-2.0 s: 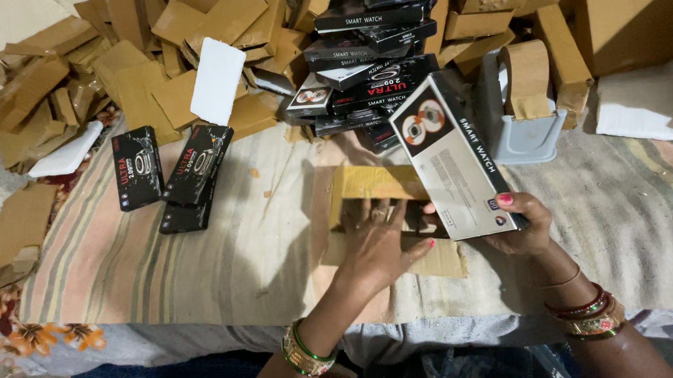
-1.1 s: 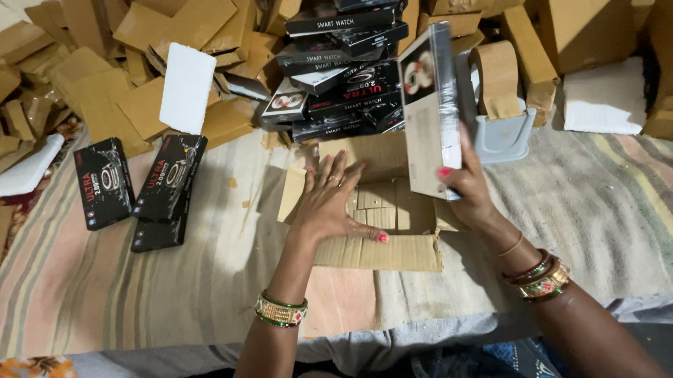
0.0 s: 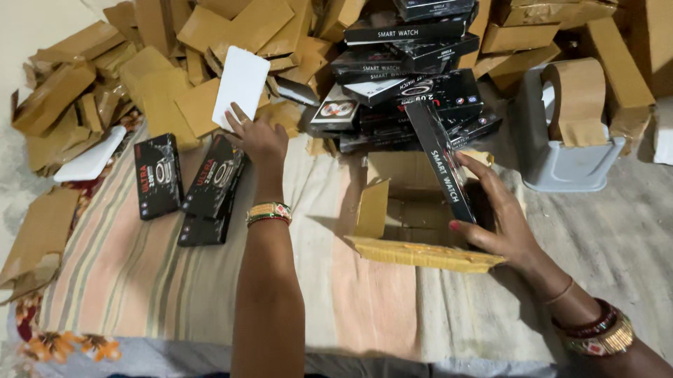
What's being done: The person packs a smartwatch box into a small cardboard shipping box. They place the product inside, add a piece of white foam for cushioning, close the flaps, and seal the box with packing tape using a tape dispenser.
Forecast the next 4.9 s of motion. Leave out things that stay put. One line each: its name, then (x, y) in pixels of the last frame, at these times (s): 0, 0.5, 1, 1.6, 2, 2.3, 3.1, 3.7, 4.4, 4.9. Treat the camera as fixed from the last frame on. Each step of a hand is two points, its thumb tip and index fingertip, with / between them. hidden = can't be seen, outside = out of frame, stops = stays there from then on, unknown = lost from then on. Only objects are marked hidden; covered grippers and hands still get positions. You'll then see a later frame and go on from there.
small yellow-taped cardboard box: (421, 213) (421, 213) (421, 213) (421, 213) (421, 213) (421, 213) (418, 226) (422, 230) (420, 231) (424, 227)
black smartwatch box: (440, 163) (442, 167) (478, 154) (526, 135) (533, 139) (530, 136) (416, 213) (416, 223) stops
white foam sheet: (241, 89) (227, 77) (300, 111) (428, 204) (425, 234) (412, 223) (427, 255) hidden hidden hidden
white foam sheet: (664, 131) (664, 131) (664, 131) (664, 131) (664, 131) (664, 131) (664, 131) (664, 131) (664, 131) outside
left hand: (279, 127)/(267, 116) (253, 117)/(233, 101) (351, 152)/(311, 135) (408, 244)/(392, 242) (374, 231)/(352, 190) (342, 212)/(339, 199) (392, 241)/(371, 234) (361, 239)/(355, 225) (367, 242)/(362, 230) (369, 244)/(366, 230)
right hand: (455, 227)/(461, 157) (456, 228)/(459, 155) (480, 218)/(493, 151) (515, 210)/(541, 143) (519, 209)/(544, 143) (517, 208)/(541, 142) (462, 264)/(436, 221) (460, 255)/(435, 237) (515, 189)/(511, 178) (650, 168)/outside

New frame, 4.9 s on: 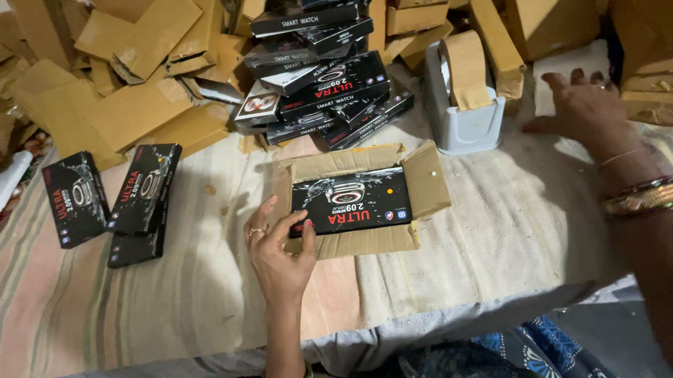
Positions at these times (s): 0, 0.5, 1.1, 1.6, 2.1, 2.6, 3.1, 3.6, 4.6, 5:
small yellow-taped cardboard box: (355, 202) (352, 206) (344, 212) (348, 201) (353, 208) (351, 199) (355, 200) (353, 199) (357, 196) (351, 198)
white foam sheet: (570, 79) (478, 129) (346, 201) (387, 219) (364, 180) (347, 200) (343, 190) stops
left hand: (308, 226)/(302, 212) (306, 227)/(292, 205) (306, 230)/(277, 197) (289, 228)/(304, 218) (281, 202)/(293, 158) (298, 199)/(295, 174) (334, 214)/(318, 189) (342, 217)/(337, 179) (367, 210)/(375, 159) (325, 203)/(320, 183)

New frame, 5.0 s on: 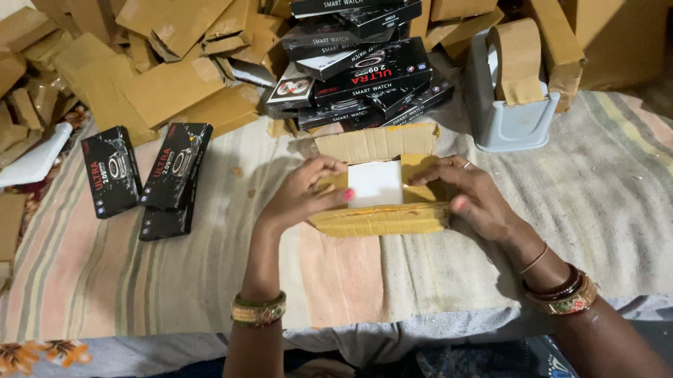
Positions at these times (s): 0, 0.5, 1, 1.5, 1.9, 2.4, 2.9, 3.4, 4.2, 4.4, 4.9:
narrow scrap of brown tape: hidden (376, 199) (376, 199) (376, 199) (376, 199) (354, 201) (405, 93) (533, 178) (537, 195) (535, 222) (546, 183)
left hand: (350, 192)/(345, 171) (334, 201)/(331, 190) (341, 203)/(311, 130) (337, 204)/(328, 180) (334, 203)/(325, 184) (335, 203)/(323, 178) (335, 202)/(326, 182) stops
right hand: (448, 199)/(419, 185) (421, 188)/(428, 166) (416, 187)/(435, 121) (423, 185)/(409, 164) (415, 204)/(407, 185) (340, 200)/(340, 187) (460, 88)/(466, 85) (562, 215)/(553, 197) (564, 228)/(559, 215) (577, 197)/(564, 197) (598, 182)/(634, 169)

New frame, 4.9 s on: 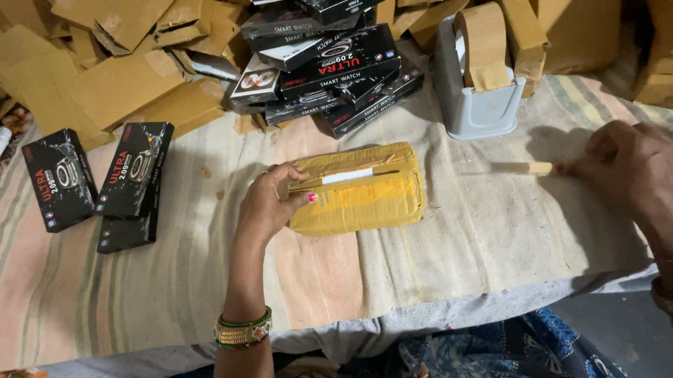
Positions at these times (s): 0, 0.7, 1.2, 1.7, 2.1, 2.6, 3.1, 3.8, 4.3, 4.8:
narrow scrap of brown tape: (520, 168) (508, 172) (503, 185) (535, 154) (518, 176) stops
left hand: (311, 198)/(302, 180) (310, 199)/(304, 181) (312, 198)/(303, 178) (309, 200)/(301, 183) (309, 199)/(301, 181) (324, 193)/(309, 172) (331, 194)/(316, 191) (363, 194)/(340, 155) (390, 230)/(346, 169) (393, 232)/(353, 158)
right hand: (569, 165)/(602, 150) (525, 143)/(534, 134) (525, 183)/(515, 160) (555, 136)/(572, 83) (397, 227)/(375, 137) (394, 226)/(361, 159) (389, 228)/(350, 168) (374, 175)/(357, 157) (378, 182)/(366, 140) (389, 171)/(390, 141)

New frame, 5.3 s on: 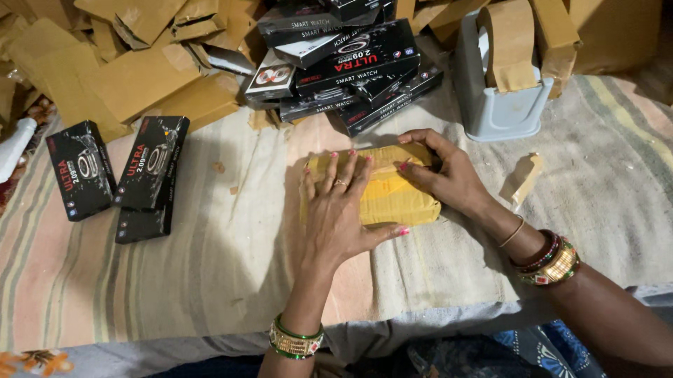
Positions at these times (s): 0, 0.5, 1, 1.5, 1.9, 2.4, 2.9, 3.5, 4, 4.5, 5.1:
short piece of brown packing tape: hidden hidden hidden hidden hidden (553, 92) (601, 102) (443, 121) (416, 105) (395, 123) (400, 120)
left hand: (407, 232)/(368, 157) (409, 225)/(379, 169) (386, 157)/(378, 174) (488, 109)/(537, 10) (479, 69)/(536, 23) (494, 116)/(525, 64) (457, 107)/(442, 66) (391, 189)/(378, 157) (397, 213)/(369, 164) (400, 229)/(380, 155) (402, 229)/(382, 162)
right hand: (404, 170)/(403, 144) (420, 187)/(400, 167) (504, 140)/(496, 133) (522, 68)/(543, 74) (525, 69)/(545, 76) (525, 115)/(527, 126) (576, 113)/(571, 124) (457, 123)/(457, 137) (422, 165)/(433, 122) (398, 194)/(409, 129) (423, 137)/(420, 130)

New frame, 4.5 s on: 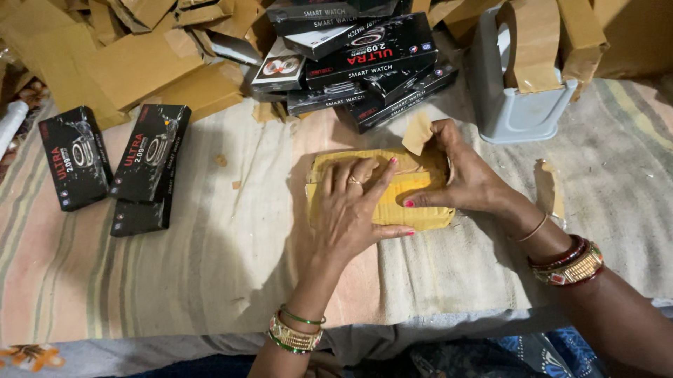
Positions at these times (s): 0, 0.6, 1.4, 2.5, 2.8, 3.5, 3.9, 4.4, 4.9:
short piece of brown packing tape: (419, 132) (430, 131) (447, 93) (415, 165) (412, 166) (416, 179) stops
left hand: (410, 239)/(391, 161) (412, 239)/(393, 168) (418, 238)/(395, 160) (433, 241)/(381, 143) (432, 240)/(384, 143) (430, 241)/(383, 144) (403, 210)/(379, 141) (397, 241)/(357, 155) (381, 243)/(346, 160)
right hand: (409, 203)/(423, 134) (439, 144)/(436, 137) (459, 79)/(450, 103) (423, 166)/(435, 173) (411, 180)/(441, 170) (456, 164)/(475, 132) (400, 216)/(399, 161) (400, 221)/(425, 161) (497, 138)/(505, 118)

